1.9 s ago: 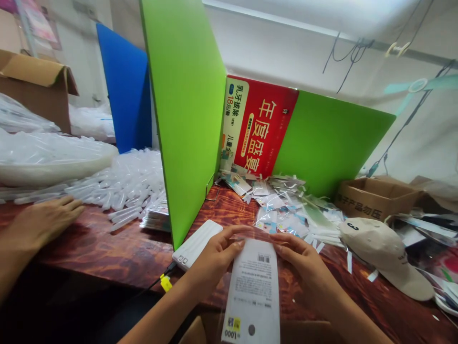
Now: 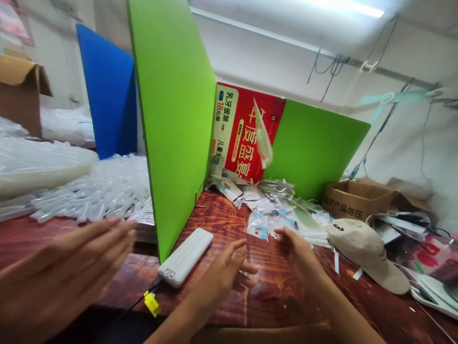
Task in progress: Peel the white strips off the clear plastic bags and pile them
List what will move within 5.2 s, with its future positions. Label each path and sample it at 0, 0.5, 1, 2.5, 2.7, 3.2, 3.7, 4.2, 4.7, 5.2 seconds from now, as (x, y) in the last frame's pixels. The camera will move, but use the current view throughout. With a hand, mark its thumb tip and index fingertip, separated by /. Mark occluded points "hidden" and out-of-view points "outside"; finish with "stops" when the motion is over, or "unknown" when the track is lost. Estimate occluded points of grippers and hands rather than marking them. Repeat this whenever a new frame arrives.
clear plastic bag with printed card: hidden (246, 221) (235, 220) (214, 241) (215, 249) (253, 292) (248, 303) (244, 313) (235, 297) (226, 275)
white backing strip: hidden (233, 232) (215, 227) (249, 267) (256, 280) (249, 228) (238, 241) (255, 239) (270, 238) hidden
left hand: (246, 245)/(248, 243) (245, 247)/(242, 244) (245, 245)/(236, 233) (217, 258)/(235, 234) (227, 267)/(243, 244) (248, 266)/(256, 249) (247, 252)/(253, 246) (254, 267)/(256, 272) (245, 258)/(243, 266) (226, 238)/(223, 226)
right hand: (281, 224)/(276, 232) (256, 212)/(257, 213) (248, 221)/(246, 223) (238, 289)/(220, 259) (237, 289)/(220, 268) (256, 256)/(247, 262) (247, 245)/(240, 239) (254, 245)/(251, 255) (277, 225)/(274, 232) outside

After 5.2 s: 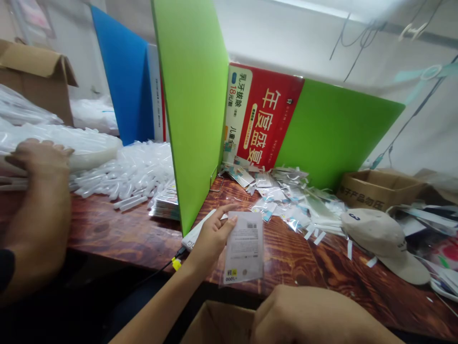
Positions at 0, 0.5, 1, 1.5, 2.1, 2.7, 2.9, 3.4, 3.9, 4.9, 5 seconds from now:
clear plastic bag with printed card: (243, 247) (248, 254) (254, 258) (266, 272) (256, 245) (296, 286) (417, 259) (386, 269) stops
clear plastic bag with printed card: hidden hidden hidden hidden hidden (269, 209) (269, 209) (264, 209) (283, 224) (253, 223) (255, 228)
white backing strip: hidden hidden hidden hidden hidden (258, 221) (258, 221) hidden hidden (271, 228) (278, 239)
left hand: (242, 215)/(239, 206) (246, 218)/(243, 206) (249, 222)/(248, 217) (255, 230)/(254, 228) (261, 241)/(250, 208) (273, 253)/(273, 232) (249, 214)/(258, 218) (243, 210)/(245, 217) (266, 247)/(255, 209) (233, 234)/(247, 211) (238, 238)/(251, 216)
right hand: outside (267, 222)/(269, 229) (272, 220)/(267, 215) (286, 226)/(280, 225) (288, 223)/(278, 213) (295, 231)/(276, 215) (318, 198)/(283, 198) (249, 237)/(249, 228) (290, 218)/(279, 218) (262, 250)/(247, 227) (260, 252)/(245, 230)

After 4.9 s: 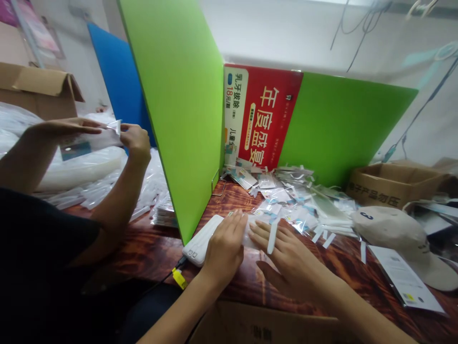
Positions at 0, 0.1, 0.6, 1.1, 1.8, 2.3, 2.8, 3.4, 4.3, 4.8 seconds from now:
clear plastic bag with printed card: (252, 232) (255, 237) (261, 252) (280, 264) (273, 309) (259, 260) (265, 262) (261, 269) (270, 258) (268, 254)
white backing strip: (273, 235) (281, 247) (282, 248) (286, 215) (304, 222) (317, 228) hidden hidden hidden hidden
left hand: (234, 242)/(248, 216) (239, 245)/(253, 221) (247, 249)/(258, 226) (282, 260)/(282, 247) (275, 261)/(280, 255) (245, 225)/(242, 221) (253, 231)/(252, 226) (256, 233)/(258, 226) (250, 228)/(252, 216) (268, 245)/(239, 210)
right hand: (263, 260)/(246, 235) (262, 262)/(245, 238) (266, 264)/(250, 259) (279, 241)/(270, 241) (271, 240)/(272, 252) (330, 215)/(323, 224) unknown

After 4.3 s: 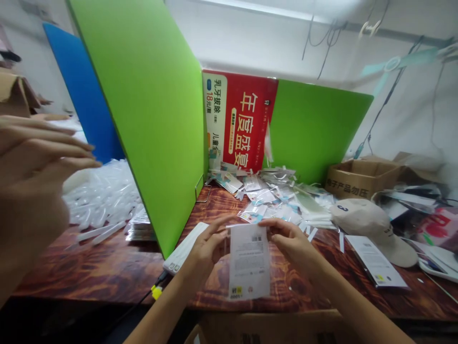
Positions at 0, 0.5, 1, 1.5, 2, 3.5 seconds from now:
clear plastic bag with printed card: (249, 261) (248, 256) (265, 304) (246, 253) (249, 250) (246, 255)
left hand: (232, 233)/(235, 220) (249, 248)/(223, 215) (264, 291)/(244, 233) (244, 241)/(219, 210) (247, 241)/(240, 216) (235, 252)/(236, 253)
right hand: (269, 241)/(259, 226) (270, 230)/(263, 217) (252, 251)/(248, 234) (270, 230)/(263, 218) (268, 227)/(265, 233) (250, 232)/(254, 241)

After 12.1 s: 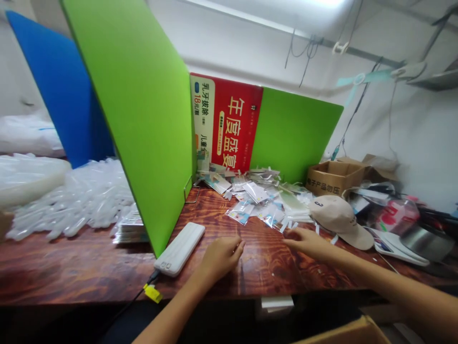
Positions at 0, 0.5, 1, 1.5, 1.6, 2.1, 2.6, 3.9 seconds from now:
clear plastic bag with printed card: (240, 213) (238, 212) (237, 213) (232, 216) (231, 221) (224, 230) (223, 222) (235, 251)
left hand: (242, 243)/(239, 255) (227, 234)/(228, 238) (228, 242)/(230, 239) (233, 240)/(229, 229) (234, 241)/(228, 226) (228, 244)/(221, 225) (226, 231)/(229, 215) (237, 228)/(243, 221)
right hand: (285, 241)/(287, 241) (240, 213)/(243, 213) (243, 209)/(246, 206) (239, 213)/(242, 211) (234, 217)/(238, 214) (232, 216)/(234, 220) (227, 215)/(234, 222) (232, 223)/(228, 221)

